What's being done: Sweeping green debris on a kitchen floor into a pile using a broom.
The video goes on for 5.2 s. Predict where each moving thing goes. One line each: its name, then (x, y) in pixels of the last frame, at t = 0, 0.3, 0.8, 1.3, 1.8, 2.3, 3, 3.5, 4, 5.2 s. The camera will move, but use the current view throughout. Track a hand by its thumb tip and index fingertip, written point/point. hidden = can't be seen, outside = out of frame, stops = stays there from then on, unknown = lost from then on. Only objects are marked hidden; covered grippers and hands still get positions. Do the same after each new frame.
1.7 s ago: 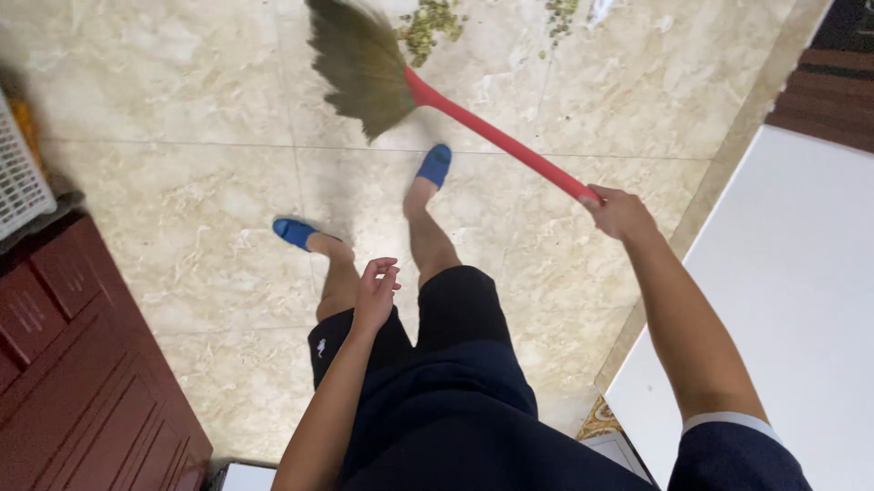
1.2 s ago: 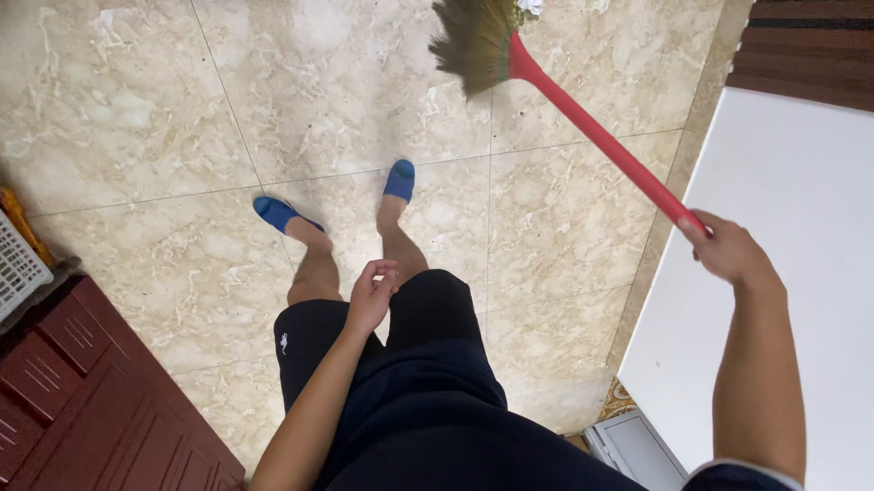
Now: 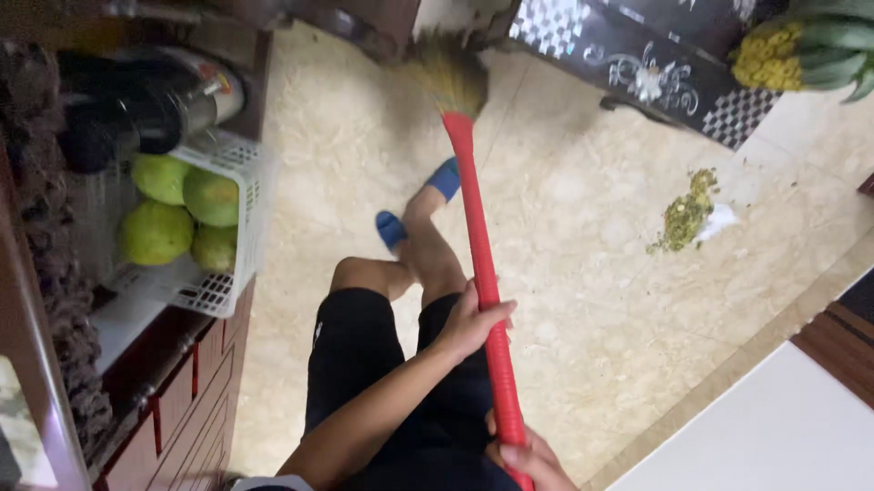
red-handled straw broom: (475, 218) (470, 147) outside (452, 79) (439, 62) (403, 276) (402, 232) (414, 350) (355, 186) (453, 365)
left hand: (513, 302)/(494, 279) (538, 257)/(508, 235) (543, 20)/outside outside (422, 184)/(414, 138) (387, 374)/(380, 330) (383, 312)/(378, 274) (417, 448)/(402, 400) (360, 271)/(341, 235) (456, 450)/(441, 411)
right hand: (506, 447)/(490, 425) (582, 432)/(536, 395) (458, 151)/(471, 132) outside (392, 216)/(402, 222) (367, 420)/(368, 420) (360, 362)/(368, 360) outside/(409, 488) (343, 336)/(360, 318) outside

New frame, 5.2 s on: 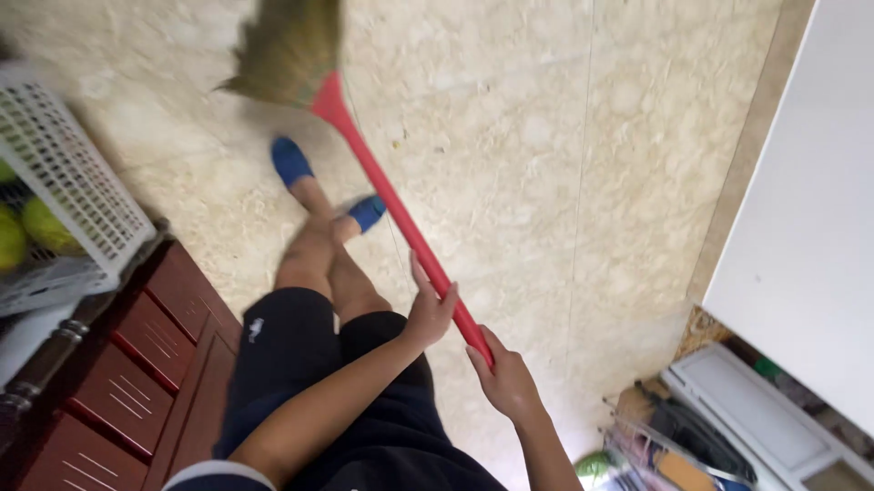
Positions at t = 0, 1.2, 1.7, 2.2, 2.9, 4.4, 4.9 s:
red-handled straw broom: (378, 180) (478, 162) (448, 213) (670, 37) (570, 142) outside outside
left hand: (453, 285)/(410, 252) (604, 199)/(543, 198) (515, 190)/(480, 206) outside/(739, 38) (635, 105)/(600, 134) outside outside
right hand: (469, 347)/(479, 325) (663, 250)/(648, 223) (582, 216)/(564, 203) outside (738, 114)/(711, 99) outside outside

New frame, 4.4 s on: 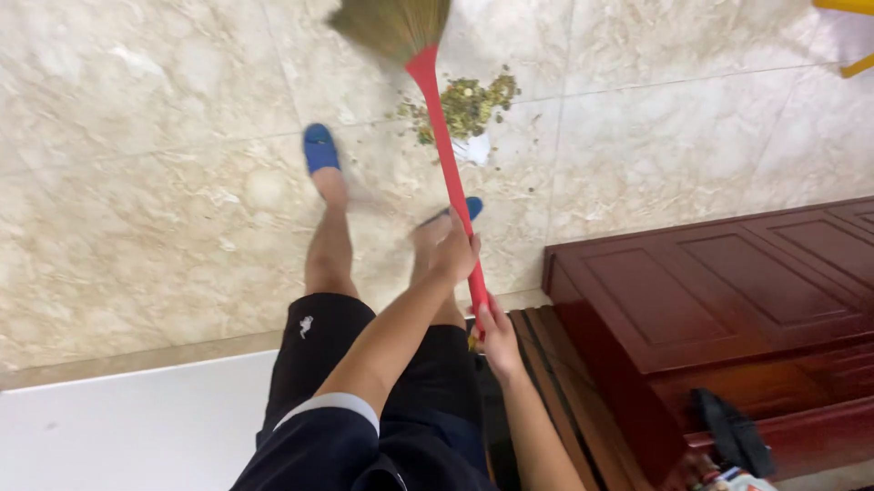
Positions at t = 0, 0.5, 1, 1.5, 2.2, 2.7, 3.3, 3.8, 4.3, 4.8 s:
red-handled straw broom: (441, 136) (491, 148) (442, 166) (651, 136) outside (744, 28) outside outside (605, 201) (467, 169)
left hand: (478, 234)/(446, 205) (520, 260)/(489, 228) (476, 257)/(447, 222) (585, 269)/(582, 234) (692, 232)/(677, 214) (633, 252)/(623, 234) (627, 253)/(626, 241) (662, 267)/(658, 256) (580, 270)/(578, 259) (606, 222)/(598, 212)
right hand: (483, 301)/(478, 287) (532, 332)/(529, 310) (479, 317)/(478, 310) (645, 329)/(642, 317) outside (766, 171)/(759, 153) outside (830, 118)/(798, 129) (707, 330)/(695, 299) (652, 247)/(634, 214)

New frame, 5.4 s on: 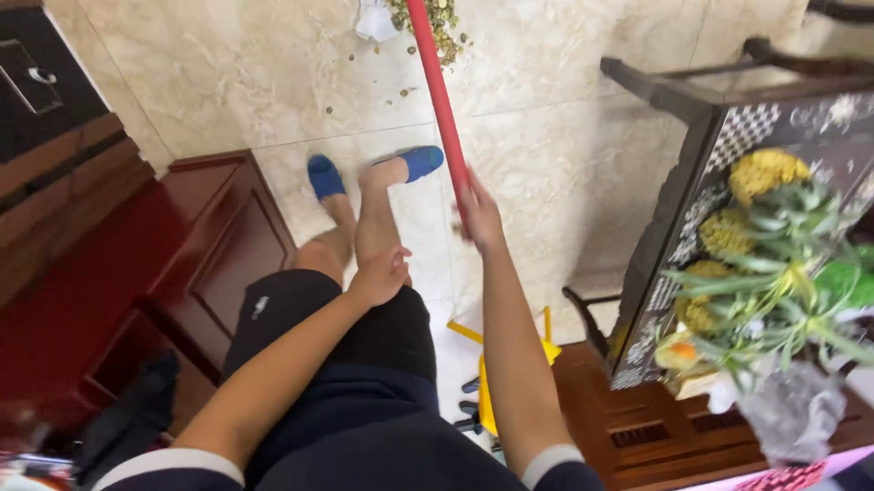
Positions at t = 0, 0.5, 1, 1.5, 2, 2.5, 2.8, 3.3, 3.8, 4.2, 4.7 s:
red-handled straw broom: (423, 41) (447, 202) (489, 107) (457, 291) (397, 191) (434, 263) (463, 357) (492, 359) (493, 277) (457, 347) (450, 423)
pile of green debris: (437, 20) (437, 20) (437, 20) (422, 141) (427, 221) (437, 216) (484, 256) (435, 256) (435, 256) (435, 256) (454, 341)
crumpled white tissue: (374, 19) (374, 19) (374, 19) (374, 19) (374, 19) (362, 123) (388, 205) (391, 237) stops
left hand: (404, 265)/(407, 256) (387, 287)/(391, 278) (393, 312)/(395, 303) (420, 346)/(426, 341) (377, 326)/(382, 322) (386, 355)/(392, 349) (402, 398)/(406, 393) (408, 409)/(415, 403) (385, 392)/(390, 384) (394, 404)/(398, 396) (417, 440)/(422, 434)
right hand: (463, 187)/(469, 168) (466, 391)/(480, 366) (492, 225)/(502, 206) (473, 428)/(473, 406) (429, 323)/(438, 297) (471, 358)/(475, 342) (481, 447)/(480, 432) (490, 473)/(490, 450) (488, 333)/(493, 317) (444, 435)/(434, 437) outside

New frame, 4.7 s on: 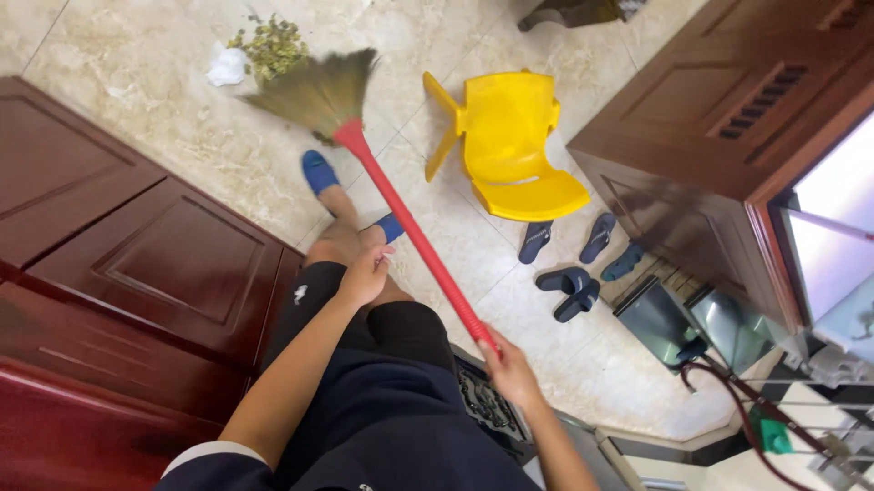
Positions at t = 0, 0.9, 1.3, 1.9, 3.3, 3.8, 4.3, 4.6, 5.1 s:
red-handled straw broom: (386, 191) (216, 77) (407, 200) (399, 208) (387, 93) (415, 207) (497, 271) (466, 217) (491, 232)
pile of green debris: (276, 49) (308, 87) (387, 130) (414, 149) (414, 149) (411, 160) (485, 216) (470, 227) (470, 227)
crumpled white tissue: (227, 64) (227, 64) hidden hidden hidden hidden (432, 230) stops
left hand: (384, 259)/(390, 250) (328, 246)/(333, 238) (405, 282)/(408, 274) (458, 275)/(447, 270) (402, 96)/(386, 96) (455, 261)/(439, 262) (541, 329)/(522, 323) (493, 253)/(474, 242) (508, 277)/(482, 269)
right hand: (477, 340)/(476, 322) (321, 170)/(323, 159) (495, 293)/(497, 278) (501, 247)/(490, 246) (422, 174)/(421, 154) (494, 317)/(488, 301) (576, 390)/(574, 368) (528, 313)/(524, 294) (541, 337)/(533, 325)

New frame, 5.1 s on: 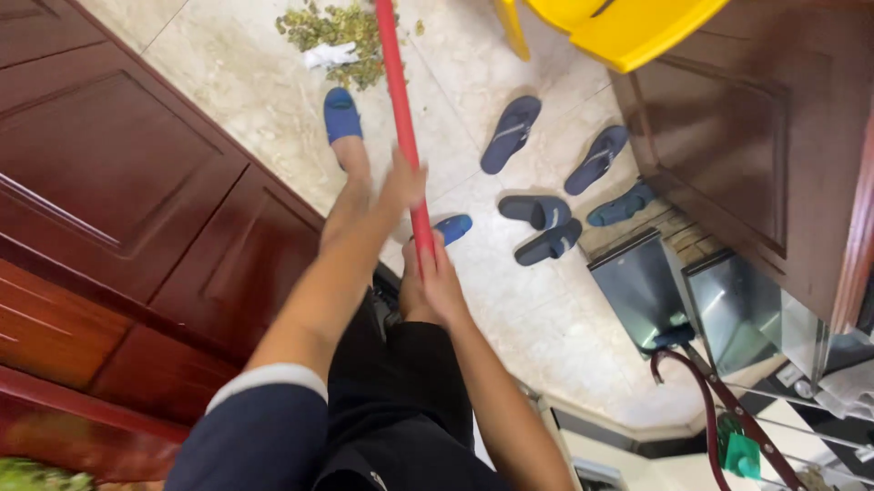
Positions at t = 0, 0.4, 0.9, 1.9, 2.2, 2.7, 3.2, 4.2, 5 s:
red-handled straw broom: (392, 61) (443, 231) (360, 34) (424, 202) (445, 253) (365, 182) (268, 74) (475, 271) (426, 141)
pile of green debris: (339, 34) (343, 81) (354, 86) (418, 125) (344, 106) (391, 119) (391, 119) (449, 174) (383, 167)
crumpled white tissue: (329, 56) (328, 97) (331, 105) (331, 105) (324, 136) (343, 165) (343, 165) (343, 165) hidden
left hand: (424, 163)/(390, 143) (477, 303)/(451, 284) (430, 185)/(400, 156) (459, 284)/(433, 263) (479, 331)/(463, 313) (434, 257)/(414, 241) unknown
right hand: (424, 247)/(423, 230) (494, 389)/(489, 367) (446, 287)/(443, 260) (472, 355)/(470, 331) (498, 403)/(496, 379) (447, 343)/(449, 308) (288, 103)/(292, 70) (546, 411)/(550, 385) (429, 236)/(435, 230)

